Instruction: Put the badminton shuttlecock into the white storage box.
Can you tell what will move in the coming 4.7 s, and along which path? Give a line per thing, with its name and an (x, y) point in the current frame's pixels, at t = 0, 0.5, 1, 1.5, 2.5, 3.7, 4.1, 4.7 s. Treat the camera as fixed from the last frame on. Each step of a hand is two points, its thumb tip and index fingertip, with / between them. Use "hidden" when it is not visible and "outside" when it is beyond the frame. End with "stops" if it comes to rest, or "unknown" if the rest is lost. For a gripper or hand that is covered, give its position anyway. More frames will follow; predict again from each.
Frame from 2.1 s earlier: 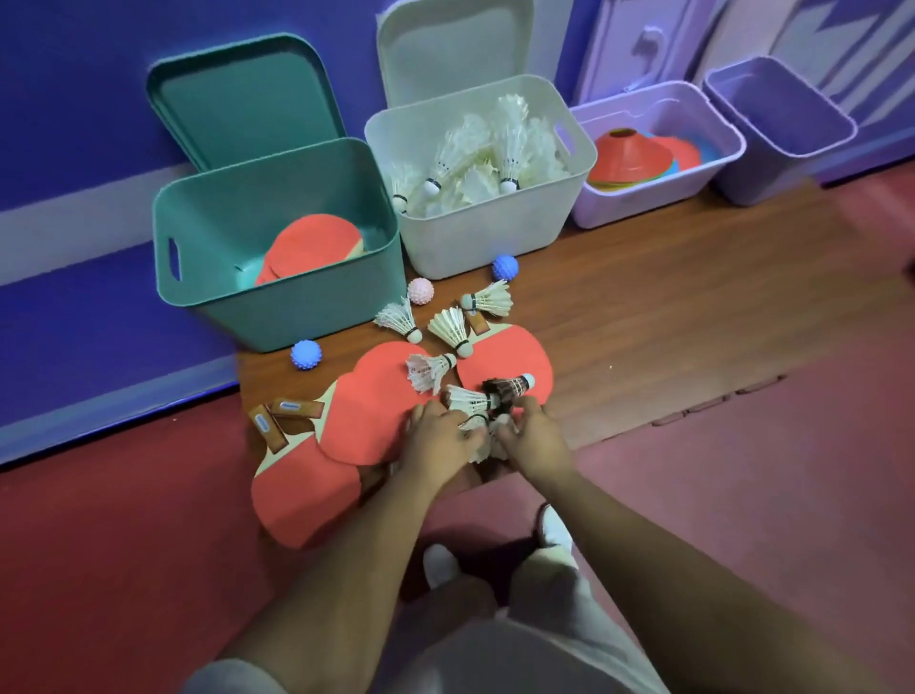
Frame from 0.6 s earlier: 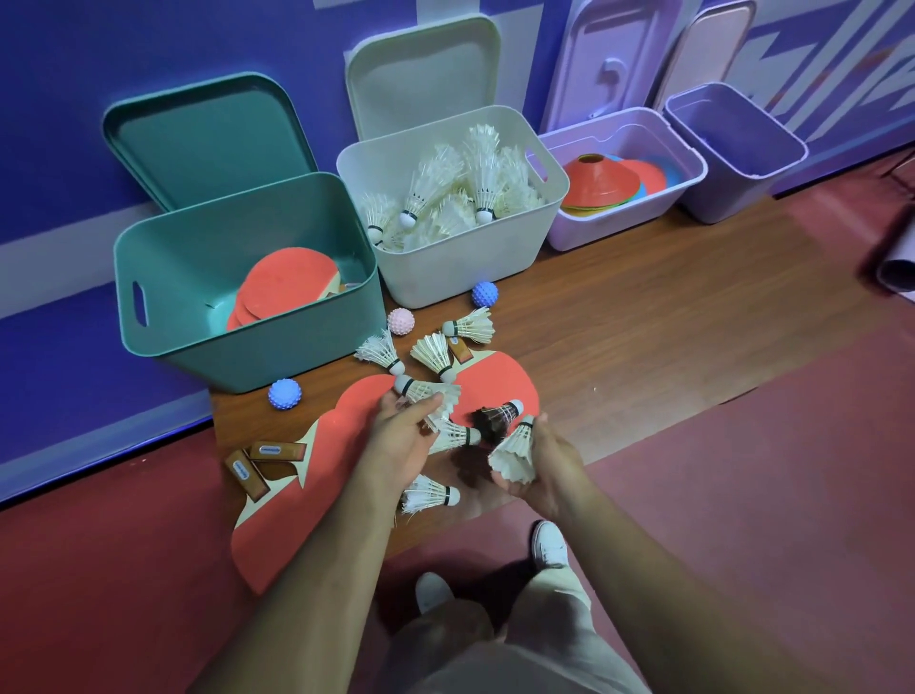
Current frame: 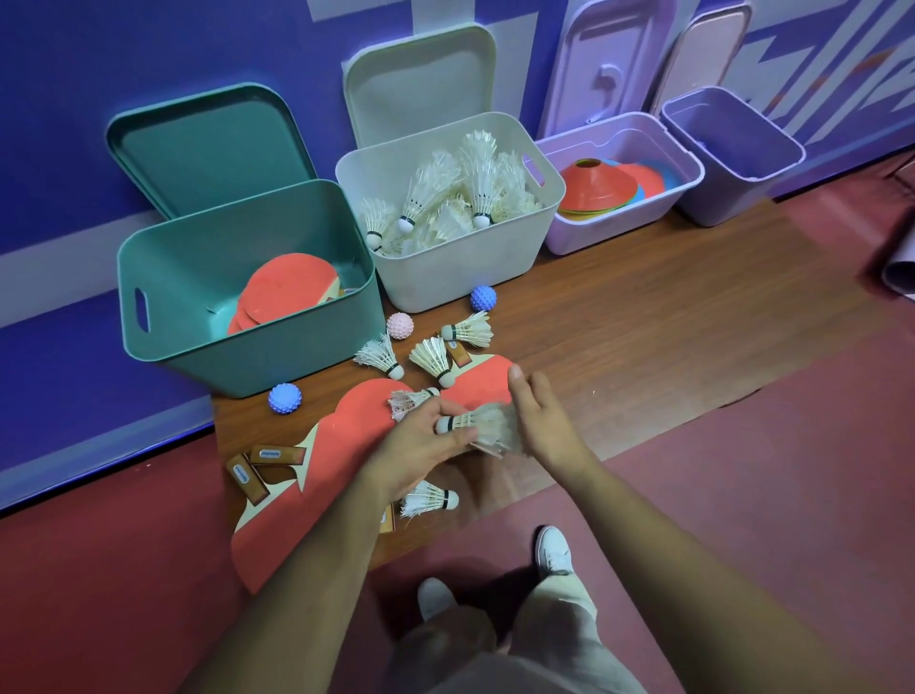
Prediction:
white feather shuttlecock: (480, 426) (434, 390) (412, 399) (419, 406) (381, 413) (334, 403) (349, 394) (433, 207)
black feather shuttlecock: (494, 422) (494, 422) (499, 413) (434, 368) (394, 380) (340, 370) (356, 362) (465, 171)
white feather shuttlecock: (449, 441) (449, 441) (449, 441) (449, 441) (451, 371) (351, 348) (368, 340) (482, 136)
white feather shuttlecock: (427, 499) (427, 499) (427, 499) (427, 499) (427, 499) (409, 505) (432, 412) (508, 109)
left hand: (478, 433)/(468, 420) (442, 421)/(429, 383) (419, 429)/(408, 393) (434, 430)/(420, 393) (389, 439)/(373, 400) (341, 429)/(327, 398) (357, 421)/(342, 387) (454, 232)/(429, 195)
right hand: (513, 366)/(507, 394) (514, 437)/(506, 396) (503, 432)/(509, 405) (428, 385)/(423, 395) (460, 391)/(478, 339) (411, 522)/(413, 470) (429, 431)/(442, 404) (505, 113)/(518, 143)

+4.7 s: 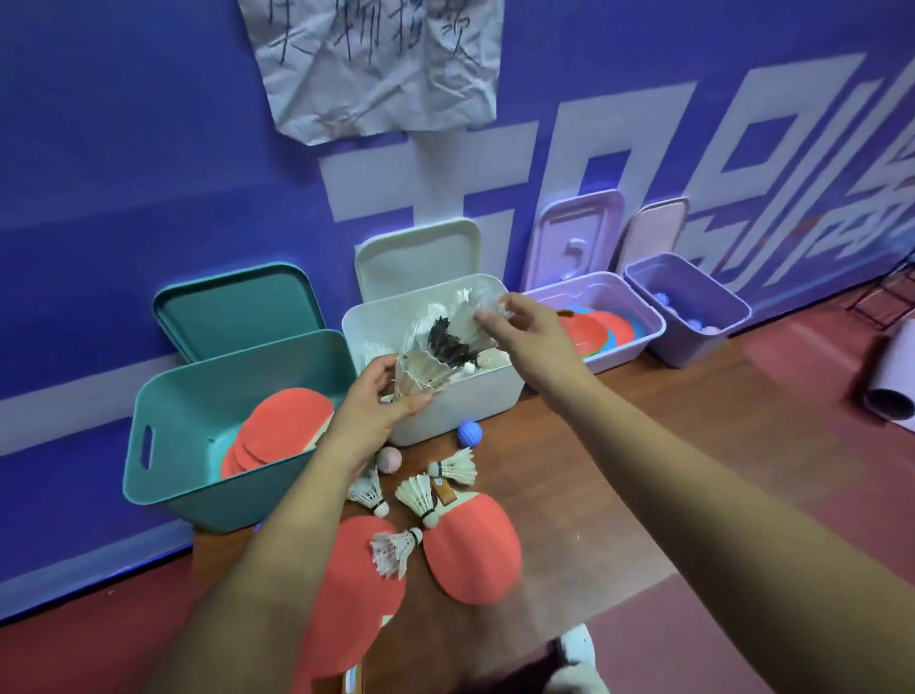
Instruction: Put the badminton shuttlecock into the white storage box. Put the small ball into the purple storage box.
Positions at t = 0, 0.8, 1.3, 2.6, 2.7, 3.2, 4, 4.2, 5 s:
white feather shuttlecock: (420, 369) (401, 337) (385, 351) (380, 362) stops
black feather shuttlecock: (448, 345) (414, 315) (387, 334) stops
white feather shuttlecock: (460, 322) (423, 299) (397, 320) (393, 320) (393, 320) (393, 320) hidden hidden hidden
white feather shuttlecock: (480, 306) (435, 292) hidden (399, 306) (399, 306) (399, 306) hidden hidden hidden
pink spiky ball: (389, 459) (389, 459) (389, 459) hidden hidden (413, 444) (651, 298) (680, 292) hidden
blue spiky ball: (469, 434) (469, 434) (469, 434) (469, 434) (470, 437) (491, 409) (717, 290) (729, 292) hidden
left hand: (434, 400)/(416, 363) (419, 343)/(385, 336) (383, 372)/(376, 367) (393, 455)/(388, 437) (392, 455)/(386, 444) (425, 448)/(405, 435) (670, 307)/(659, 288) (697, 298)/(685, 283) (585, 342)/(582, 331)
right hand: (476, 313)/(489, 331) (428, 294)/(428, 282) (411, 323)/(410, 309) (474, 441)/(463, 429) (483, 446)/(471, 428) (488, 420)/(491, 401) (719, 296)/(721, 281) (731, 299)/(735, 288) (650, 310)/(642, 298)

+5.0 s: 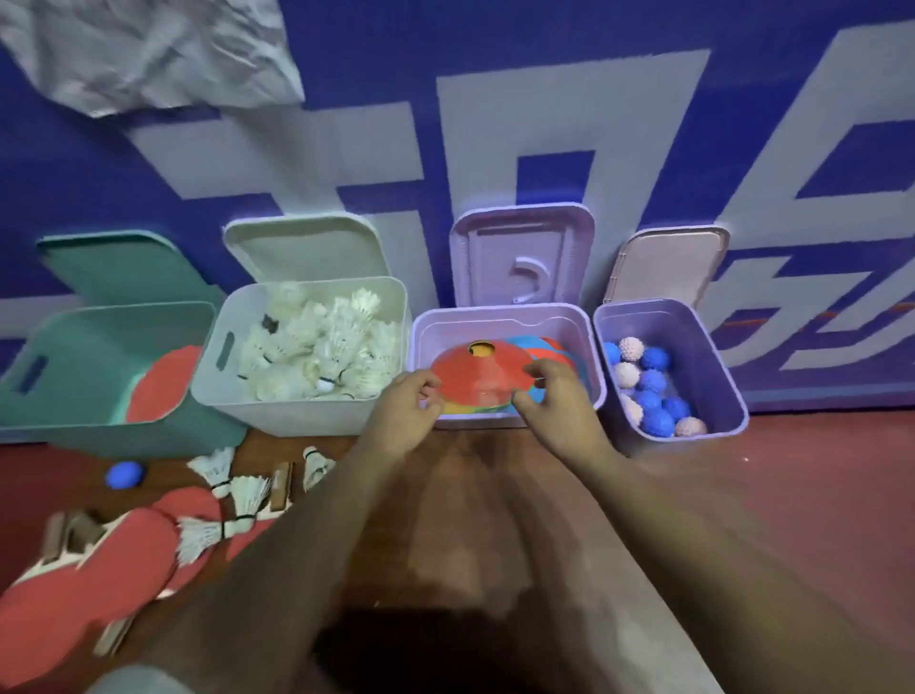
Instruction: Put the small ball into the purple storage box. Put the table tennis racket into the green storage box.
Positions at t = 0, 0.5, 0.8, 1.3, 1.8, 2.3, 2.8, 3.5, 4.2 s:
red table tennis racket: (254, 537) (254, 537) (260, 567) (259, 537) (121, 567) outside (9, 528) outside outside
red table tennis racket: (126, 561) (126, 561) (126, 561) (126, 561) (126, 561) (126, 561) (140, 563) (96, 507) (48, 531)
left hand: (434, 405)/(439, 390) (201, 546)/(201, 541) (216, 586)/(218, 577) (217, 573)/(222, 560) (68, 604)/(77, 536) outside outside outside outside
right hand: (519, 394)/(527, 371) (300, 514)/(313, 502) (265, 571)/(286, 574) (265, 541)/(270, 542) (97, 566)/(95, 547) (65, 582)/(122, 572) (120, 610)/(124, 611) (82, 507)/(89, 504) (8, 465)/(5, 479)

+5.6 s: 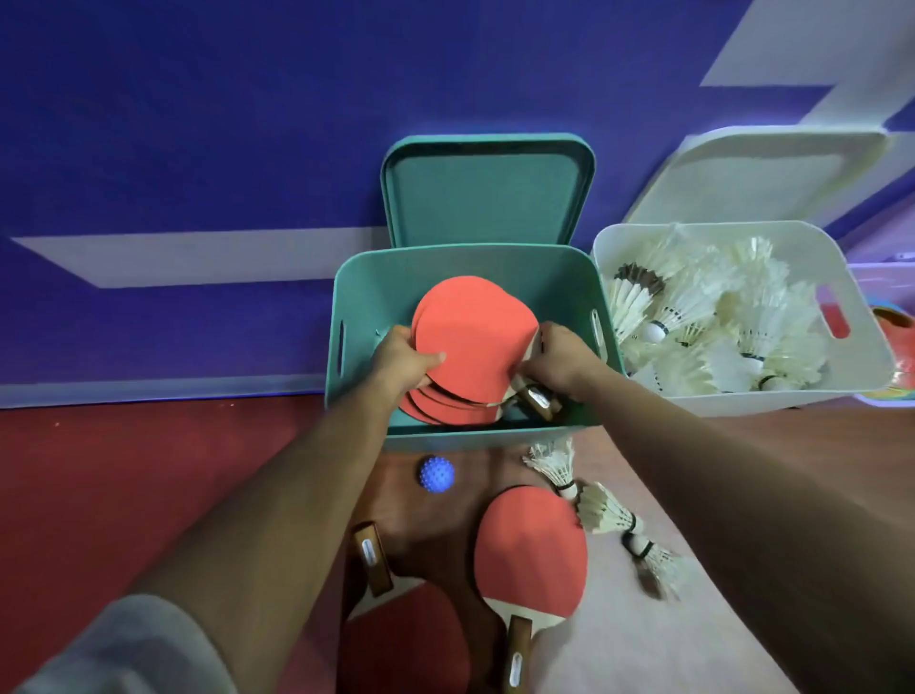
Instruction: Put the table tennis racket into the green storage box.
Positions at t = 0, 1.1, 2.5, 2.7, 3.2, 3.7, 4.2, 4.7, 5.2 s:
red table tennis racket: (476, 345) (487, 370) (487, 370) (487, 370) (487, 370) (487, 370) hidden hidden hidden
red table tennis racket: (530, 555) (530, 555) (530, 555) (495, 580) (508, 584) (510, 572) (451, 388) (458, 341) hidden
red table tennis racket: (403, 637) (404, 648) (555, 552) (547, 540) (527, 539) (503, 524) (447, 354) (462, 324) (478, 338)
left hand: (447, 357)/(423, 339) (383, 667)/(332, 653) (469, 549)/(471, 545) (505, 550)/(479, 545) (500, 558)/(498, 551) (486, 627)/(465, 553) (421, 430)/(400, 382) (431, 361)/(411, 348) (447, 365)/(441, 344)
right hand: (522, 368)/(528, 359) (453, 668)/(458, 639) (593, 617)/(605, 644) (576, 599)/(576, 612) (567, 595)/(564, 602) (588, 641)/(601, 576) (556, 462)/(570, 422) (526, 374)/(537, 349) (569, 387)/(578, 353)

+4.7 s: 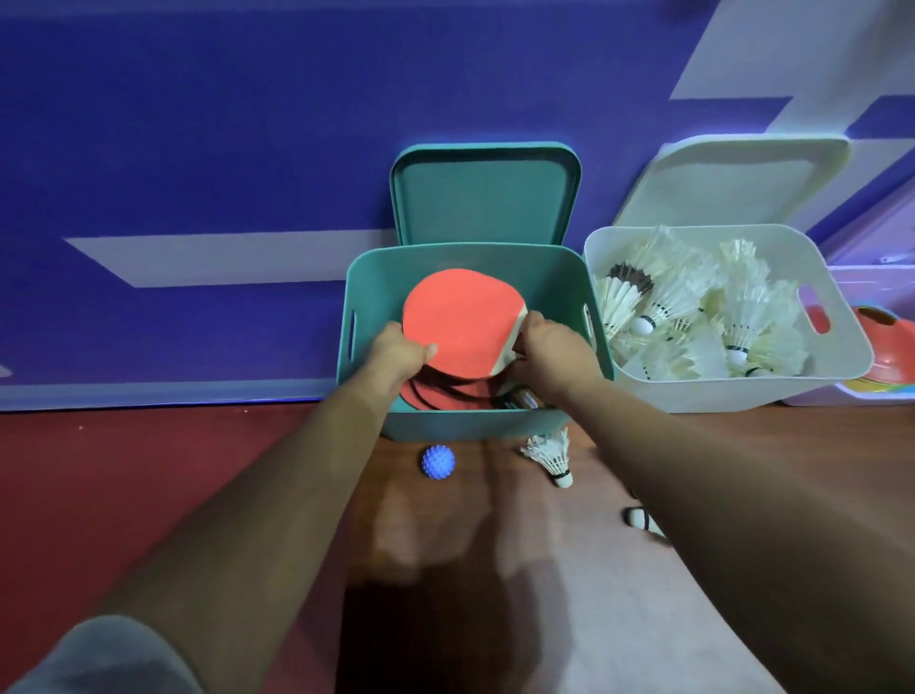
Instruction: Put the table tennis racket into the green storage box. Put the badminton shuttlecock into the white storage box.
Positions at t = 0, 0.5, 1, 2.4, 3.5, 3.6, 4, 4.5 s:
white feather shuttlecock: (645, 521) (645, 521) (641, 508) (587, 487) (580, 473) (587, 475) (567, 481) (537, 497)
white feather shuttlecock: (550, 456) (550, 456) (556, 458) (618, 519) (592, 489) (600, 492) (586, 501) (566, 521)
white feather shuttlecock: (631, 469) (631, 469) (631, 469) (670, 480) (635, 468) (644, 470) (636, 480) (603, 488)
white feather shuttlecock: (685, 453) (685, 453) (685, 453) (685, 453) (685, 453) (685, 453) (682, 452) (656, 460)
left hand: (434, 353)/(416, 342) (447, 349)/(442, 331) (570, 469)/(545, 450) (675, 557)/(651, 490) (658, 534)/(630, 464) (670, 528)/(638, 467) (635, 515)/(626, 471) (614, 535)/(598, 494)
right hand: (522, 362)/(531, 339) (558, 366)/(567, 337) (680, 536)/(691, 505) (687, 504)/(684, 497) (661, 484)/(673, 490) (673, 483)/(681, 490) (692, 465)/(707, 451) (659, 480)/(646, 440)

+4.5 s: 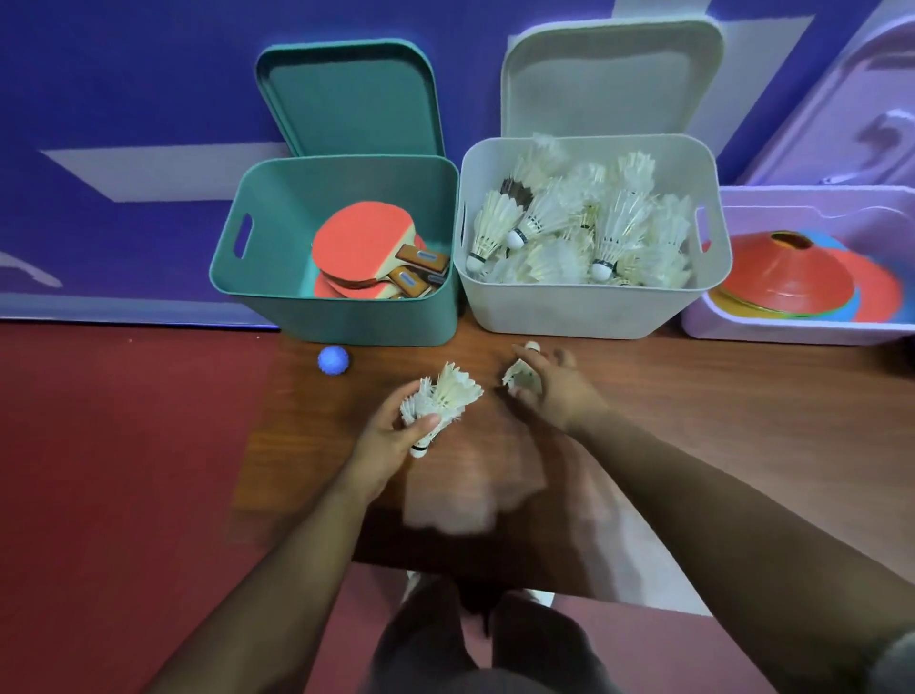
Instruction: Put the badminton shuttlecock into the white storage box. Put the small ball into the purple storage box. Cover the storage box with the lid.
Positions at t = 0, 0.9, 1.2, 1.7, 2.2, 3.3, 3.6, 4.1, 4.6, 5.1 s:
white feather shuttlecock: (436, 408) (316, 414) (269, 411) (231, 400) (254, 390) hidden hidden hidden hidden hidden
white feather shuttlecock: (420, 415) (302, 421) (254, 416) (214, 404) (236, 393) hidden hidden hidden hidden hidden
white feather shuttlecock: (456, 389) (352, 397) (306, 402) (265, 388) (294, 377) hidden hidden hidden hidden hidden
white feather shuttlecock: (522, 372) (351, 373) (299, 379) (269, 369) (298, 358) hidden hidden hidden hidden hidden
blue spiky ball: (333, 359) (333, 359) (333, 359) (330, 360) (386, 378) (650, 215) (646, 190) (842, 195) outside hidden
left hand: (440, 423)/(432, 386) (336, 443)/(328, 395) (287, 437)/(280, 397) (249, 422)/(237, 384) (272, 416)/(264, 374) (537, 196)/(496, 187) (540, 226)/(485, 177) (814, 182)/(804, 171) outside outside
right hand: (516, 389)/(518, 354) (333, 382)/(362, 356) (262, 376)/(283, 354) (325, 388)/(319, 352) (369, 395)/(387, 367) (648, 222)/(664, 189) (643, 191)/(660, 164) (858, 206)/(890, 163) outside outside

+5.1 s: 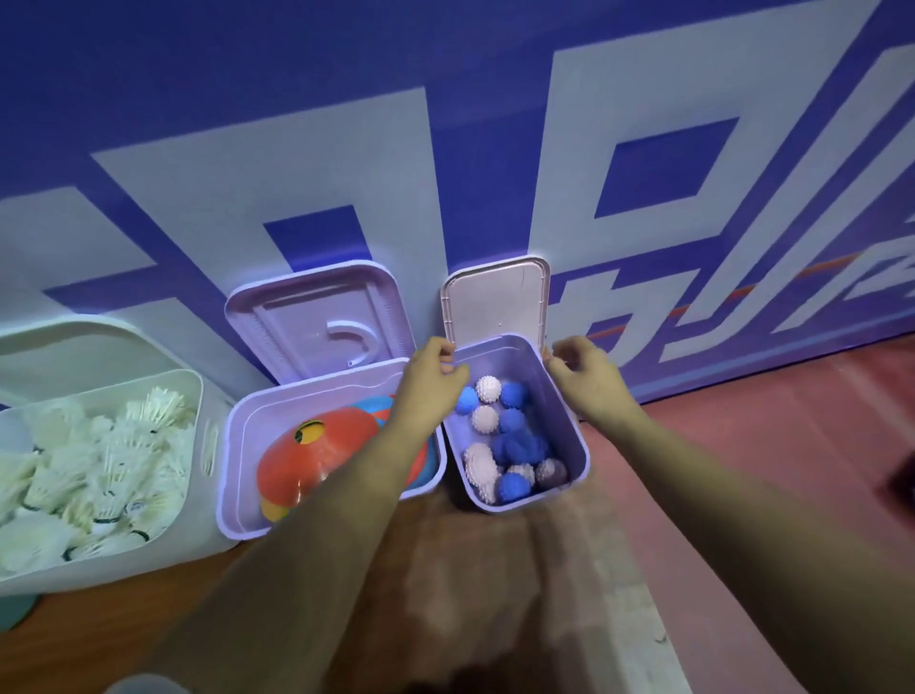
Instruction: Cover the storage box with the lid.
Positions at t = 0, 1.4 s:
small pale pink box lid: (496, 301) (495, 344)
left hand: (461, 370)/(454, 355) (432, 397)/(417, 373)
right hand: (548, 358)/(553, 351) (538, 358)/(567, 327)

